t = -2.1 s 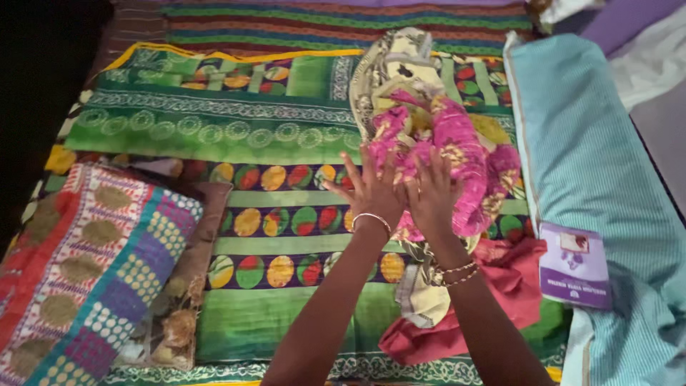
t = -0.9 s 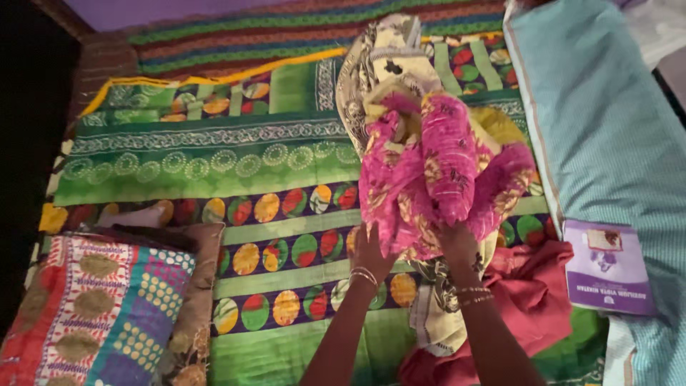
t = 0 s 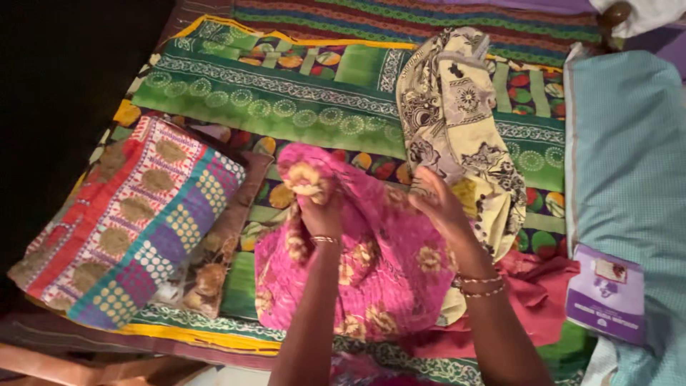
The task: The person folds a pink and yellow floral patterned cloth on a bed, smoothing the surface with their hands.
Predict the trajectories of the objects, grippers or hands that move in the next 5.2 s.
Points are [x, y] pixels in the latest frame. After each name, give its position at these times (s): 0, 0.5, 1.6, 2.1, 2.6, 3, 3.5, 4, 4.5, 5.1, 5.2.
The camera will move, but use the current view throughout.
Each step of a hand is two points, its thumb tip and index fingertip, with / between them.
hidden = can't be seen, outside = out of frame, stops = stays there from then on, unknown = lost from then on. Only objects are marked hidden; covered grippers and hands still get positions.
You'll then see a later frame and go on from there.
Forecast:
pink and yellow floral cloth: [359, 247] [324, 188] [347, 162] [320, 178] [304, 177] [308, 178] [305, 194] [307, 189] [312, 197] [294, 182] [301, 184]
left hand: [337, 189]/[311, 184] [323, 117]/[313, 99] [258, 146]/[261, 136] [305, 110]/[290, 99] [346, 163]/[355, 149] [331, 135]/[336, 120] [319, 153]/[322, 144] [374, 218]/[365, 211] [349, 156]/[346, 149] [339, 116]/[348, 109] [313, 108]/[322, 100]
right hand: [413, 197]/[422, 171] [385, 245]/[375, 248] [477, 113]/[457, 106] [448, 150]/[445, 154] [415, 177]/[409, 176] [389, 207]/[382, 209] [361, 206]/[363, 198] [359, 241]/[372, 237] [359, 232]/[355, 226] [360, 187]/[388, 169] [394, 200]/[416, 188]

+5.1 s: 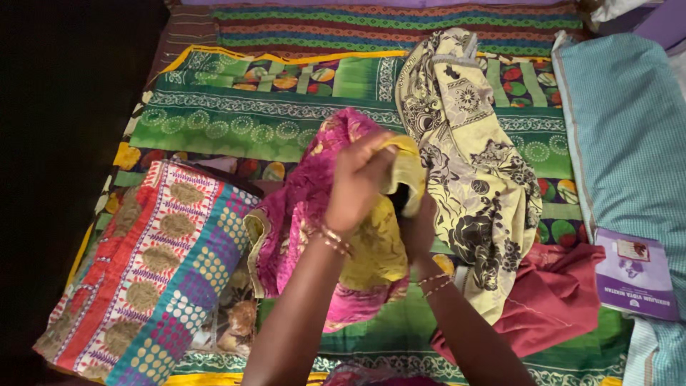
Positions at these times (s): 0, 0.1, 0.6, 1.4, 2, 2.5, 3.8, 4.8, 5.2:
pink and yellow floral cloth: [338, 220] [341, 219] [400, 179] [366, 229] [385, 239] [358, 239] [399, 216] [390, 232] [384, 238]
left hand: [391, 151]/[399, 142] [365, 147]/[374, 137] [268, 84]/[263, 71] [375, 159]/[387, 140] [332, 249]/[341, 234] [398, 193]/[400, 181] [297, 127]/[293, 107] [295, 198]/[303, 178] [292, 216]/[297, 208]
right hand: [396, 210]/[423, 189] [428, 218]/[448, 203] [633, 125]/[642, 113] [452, 205]/[459, 194] [587, 208]/[585, 201] [398, 216]/[409, 174] [641, 195]/[641, 179] [554, 186]/[553, 179] [547, 198]/[542, 193]

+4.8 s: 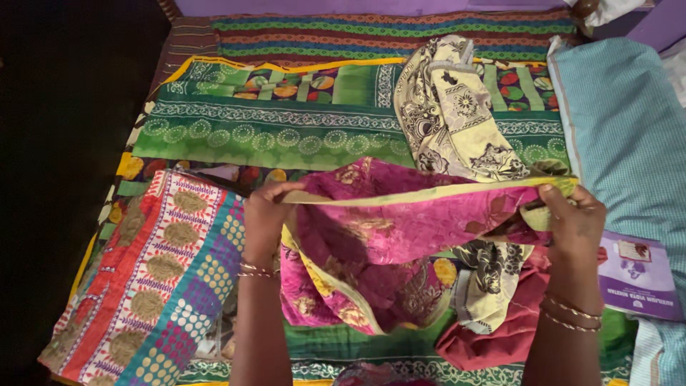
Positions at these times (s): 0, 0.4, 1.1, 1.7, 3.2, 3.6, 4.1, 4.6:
pink and yellow floral cloth: [386, 236] [381, 242] [349, 255] [376, 245] [509, 215] [484, 260] [452, 272] [412, 264]
left hand: [292, 204]/[300, 184] [289, 222]/[294, 214] [416, 209]/[416, 205] [395, 235]/[389, 230] [404, 135]/[407, 111] [315, 207]/[313, 189] [312, 232]/[311, 223] [482, 226]/[476, 213]
right hand: [547, 187]/[545, 180] [540, 199]/[535, 194] [405, 223]/[409, 222] [484, 198]/[484, 183] [652, 191]/[667, 173] [664, 194]/[680, 187] [580, 185]/[575, 174] [485, 230]/[468, 212]

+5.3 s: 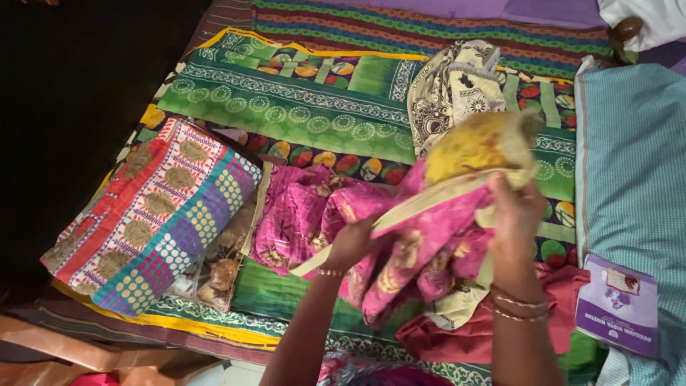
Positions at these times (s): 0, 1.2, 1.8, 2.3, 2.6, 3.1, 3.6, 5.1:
pink and yellow floral cloth: [397, 220] [405, 226] [349, 228] [382, 225] [395, 221] [428, 221] [407, 194] [319, 192]
left hand: [384, 239]/[378, 219] [288, 173]/[285, 168] [424, 202]/[426, 194] [380, 203]/[387, 195] [346, 204]/[349, 199] [263, 215]/[268, 205] [155, 186]/[173, 185] [367, 181]/[367, 178]
right hand: [495, 178]/[499, 165] [525, 184]/[520, 186] [430, 220]/[422, 214] [458, 199]/[464, 189] [502, 197]/[513, 176] [603, 204]/[600, 193] [583, 127]/[589, 114] [381, 187]/[379, 175]

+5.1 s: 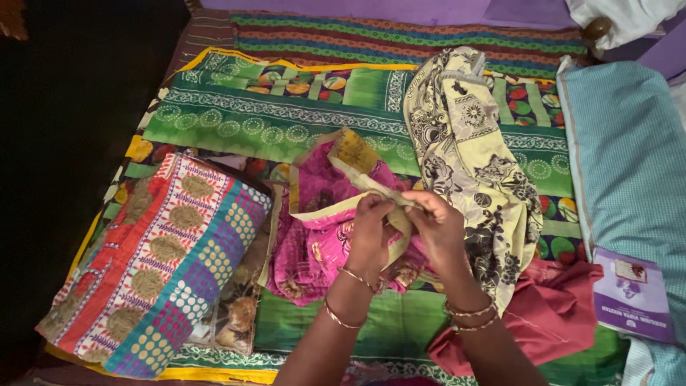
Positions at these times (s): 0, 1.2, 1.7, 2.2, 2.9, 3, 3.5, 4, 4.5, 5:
pink and yellow floral cloth: [341, 220] [357, 226] [362, 217] [366, 217] [347, 209] [353, 206] [347, 237] [359, 247] [353, 243] [351, 238]
left hand: [390, 203]/[388, 199] [405, 209]/[413, 185] [403, 159]/[409, 131] [387, 176]/[399, 142] [200, 93]/[193, 87] [242, 109]/[248, 87] [270, 155]/[270, 146] [285, 165]/[285, 156] [424, 255]/[446, 210] [405, 205]/[418, 190]
right hand: [407, 209]/[404, 197] [419, 219]/[419, 190] [408, 250]/[413, 235] [389, 243]/[411, 224] [483, 228]/[468, 209] [479, 226]/[474, 209] [456, 261]/[452, 258] [456, 242]/[453, 235] [425, 240]/[425, 230] [421, 229]/[429, 219]

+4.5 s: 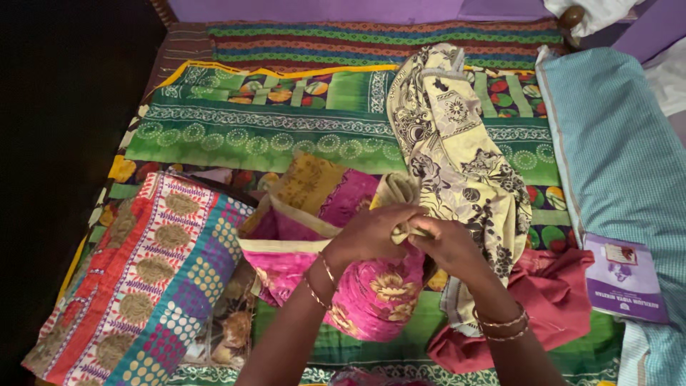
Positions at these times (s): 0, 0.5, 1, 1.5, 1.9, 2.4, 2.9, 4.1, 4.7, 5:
pink and yellow floral cloth: [338, 247] [335, 242] [336, 240] [337, 242] [347, 243] [351, 206] [364, 252] [354, 237] [370, 228] [373, 232]
left hand: [409, 254]/[427, 207] [386, 205]/[397, 190] [370, 205]/[379, 189] [380, 213]/[390, 191] [359, 213]/[372, 199] [213, 135]/[189, 135] [290, 231]/[287, 210] [349, 210]/[351, 193] [293, 184]/[285, 172] [292, 183]/[283, 170]
right hand: [411, 238]/[410, 228] [406, 227]/[413, 217] [422, 243]/[426, 243] [400, 248]/[415, 230] [452, 233]/[458, 230] [519, 175]/[516, 163] [477, 240]/[471, 234] [405, 272]/[419, 259] [497, 218]/[500, 213] [518, 205]/[516, 208]

